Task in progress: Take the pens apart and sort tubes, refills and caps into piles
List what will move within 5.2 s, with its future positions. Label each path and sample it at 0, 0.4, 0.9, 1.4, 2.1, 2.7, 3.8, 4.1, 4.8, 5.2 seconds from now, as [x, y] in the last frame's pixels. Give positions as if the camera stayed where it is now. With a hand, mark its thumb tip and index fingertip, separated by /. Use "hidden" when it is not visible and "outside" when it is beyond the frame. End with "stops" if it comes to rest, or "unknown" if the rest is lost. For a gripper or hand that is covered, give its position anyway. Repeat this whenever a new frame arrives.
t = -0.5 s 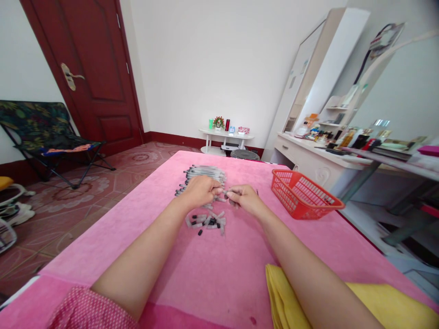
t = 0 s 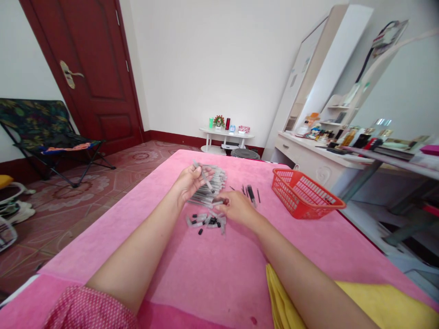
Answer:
clear pen tube: [202, 175] [208, 179] [209, 179] [210, 178] [211, 178] [195, 170] [214, 182] [229, 176] hidden hidden
small black pen end cap: hidden hidden hidden hidden hidden [234, 187] hidden hidden hidden [245, 224]
left hand: [203, 168]/[202, 167] [208, 169]/[206, 169] [210, 170]/[208, 171] [210, 170]/[209, 171] [210, 172]/[209, 172] [195, 165]/[196, 168] [215, 175]/[213, 177] [223, 175]/[221, 178] [196, 207]/[201, 203] [200, 201]/[205, 201]
right hand: [217, 206]/[214, 203] [219, 189]/[219, 198] [222, 190]/[224, 192] [224, 187]/[223, 194] [223, 187]/[223, 196] [235, 185]/[232, 189] [233, 190]/[235, 192] [238, 187]/[241, 189] [255, 188]/[257, 192] [227, 201]/[224, 199]

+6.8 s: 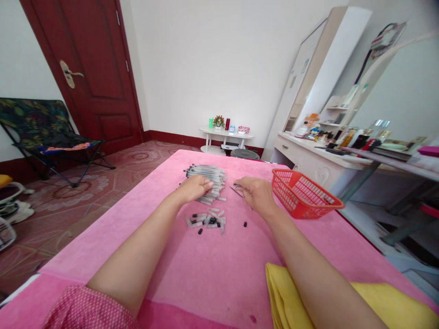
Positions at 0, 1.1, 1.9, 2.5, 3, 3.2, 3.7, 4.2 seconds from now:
clear pen tube: [211, 185] [212, 180] [212, 181] [212, 181] [211, 181] [206, 178] [203, 177] [214, 181]
black pen refill: hidden hidden hidden hidden hidden hidden [218, 192] [243, 189]
left hand: [216, 185]/[208, 194] [213, 173]/[210, 172] [214, 174]/[210, 174] [215, 173]/[211, 174] [212, 174]/[210, 175] [207, 171]/[206, 173] [202, 167]/[199, 171] [215, 173]/[214, 177]
right hand: [237, 188]/[233, 185] [227, 186]/[225, 197] [226, 191]/[226, 194] [225, 188]/[225, 199] [225, 196]/[230, 196] [221, 207]/[226, 203] [232, 207]/[236, 213] [240, 192]/[245, 193]

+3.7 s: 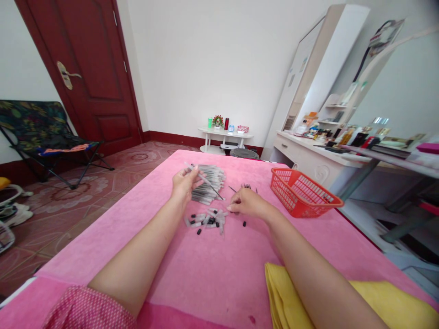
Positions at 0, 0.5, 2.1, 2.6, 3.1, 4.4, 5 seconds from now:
clear pen tube: [201, 176] [212, 180] hidden hidden hidden hidden hidden
clear pen tube: hidden hidden [217, 195] [218, 189] [200, 179] [211, 183] [211, 183]
black pen refill: [216, 192] [242, 188] hidden hidden hidden hidden hidden
left hand: [199, 167]/[197, 170] [213, 173]/[212, 176] [211, 196]/[216, 199] [219, 189]/[216, 194] [207, 176]/[206, 188] [210, 176]/[208, 176] [210, 176]/[208, 177]
right hand: [231, 207]/[234, 213] [238, 192]/[244, 193] [222, 202]/[219, 195] [226, 194]/[230, 203] [240, 182]/[238, 180] [225, 189]/[225, 198] [224, 192]/[226, 193]

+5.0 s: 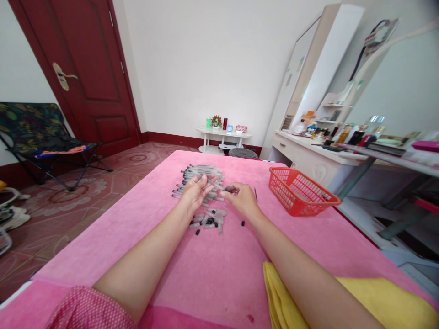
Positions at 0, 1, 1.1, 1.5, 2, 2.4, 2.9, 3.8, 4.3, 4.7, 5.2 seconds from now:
clear pen tube: [209, 183] [208, 182] [208, 183] [208, 182] [200, 179] [202, 179] [211, 182] hidden hidden hidden hidden
clear pen tube: hidden hidden hidden hidden hidden hidden hidden [200, 199] [214, 194] [215, 191] [191, 176]
black pen refill: hidden hidden hidden hidden hidden [220, 196] [242, 192] hidden hidden hidden hidden
left hand: [208, 176]/[206, 177] [206, 175]/[204, 177] [207, 175]/[205, 177] [207, 176]/[205, 177] [199, 173]/[198, 174] [203, 171]/[201, 172] [211, 174]/[208, 177] [195, 203]/[200, 201] [211, 196]/[215, 199] [222, 193]/[226, 194] [192, 165]/[194, 166]
right hand: [222, 192]/[224, 193] [221, 191]/[223, 192] [223, 189]/[222, 196] [223, 191]/[222, 198] [218, 208]/[220, 204] [234, 209]/[233, 209] [240, 189]/[244, 191] [286, 173]/[290, 168] [221, 198]/[219, 193] [224, 196]/[227, 204] [226, 202]/[224, 201]

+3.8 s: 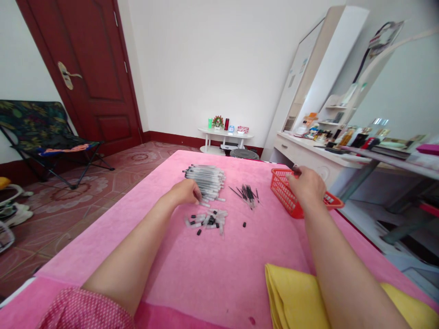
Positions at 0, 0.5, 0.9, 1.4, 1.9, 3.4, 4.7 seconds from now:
clear pen tube: [202, 199] [216, 195] [218, 191] [193, 176] [209, 181] stops
left hand: [197, 203]/[202, 201] [213, 196]/[218, 199] [224, 194]/[228, 195] [194, 165]/[197, 166] [206, 173]/[205, 170] [208, 175]/[204, 175] [209, 176]/[205, 176]
right hand: [289, 174]/[293, 170] [223, 198]/[221, 194] [226, 197]/[229, 205] [228, 203]/[226, 201] [221, 189]/[224, 199] [226, 189]/[227, 196] [225, 191]/[223, 200]

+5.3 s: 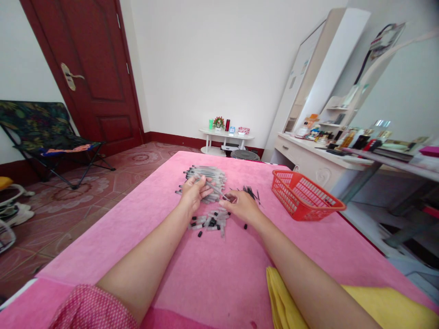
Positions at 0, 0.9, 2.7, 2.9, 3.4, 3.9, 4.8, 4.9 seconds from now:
clear pen tube: [207, 184] [221, 181] hidden hidden hidden hidden hidden hidden
clear pen tube: hidden hidden [221, 193] [220, 195] [200, 175] [211, 182] stops
left hand: [208, 176]/[205, 177] [228, 180]/[225, 181] [223, 194]/[225, 197] [222, 195]/[218, 201] [204, 172]/[206, 171] [208, 175]/[205, 173] [214, 178]/[210, 177] [214, 178]/[210, 177]
right hand: [221, 203]/[224, 203] [227, 198]/[227, 188] [229, 198]/[231, 205] [229, 198]/[226, 198] [231, 198]/[231, 197] [224, 189]/[223, 200] [227, 192]/[229, 194] [227, 191]/[228, 196]

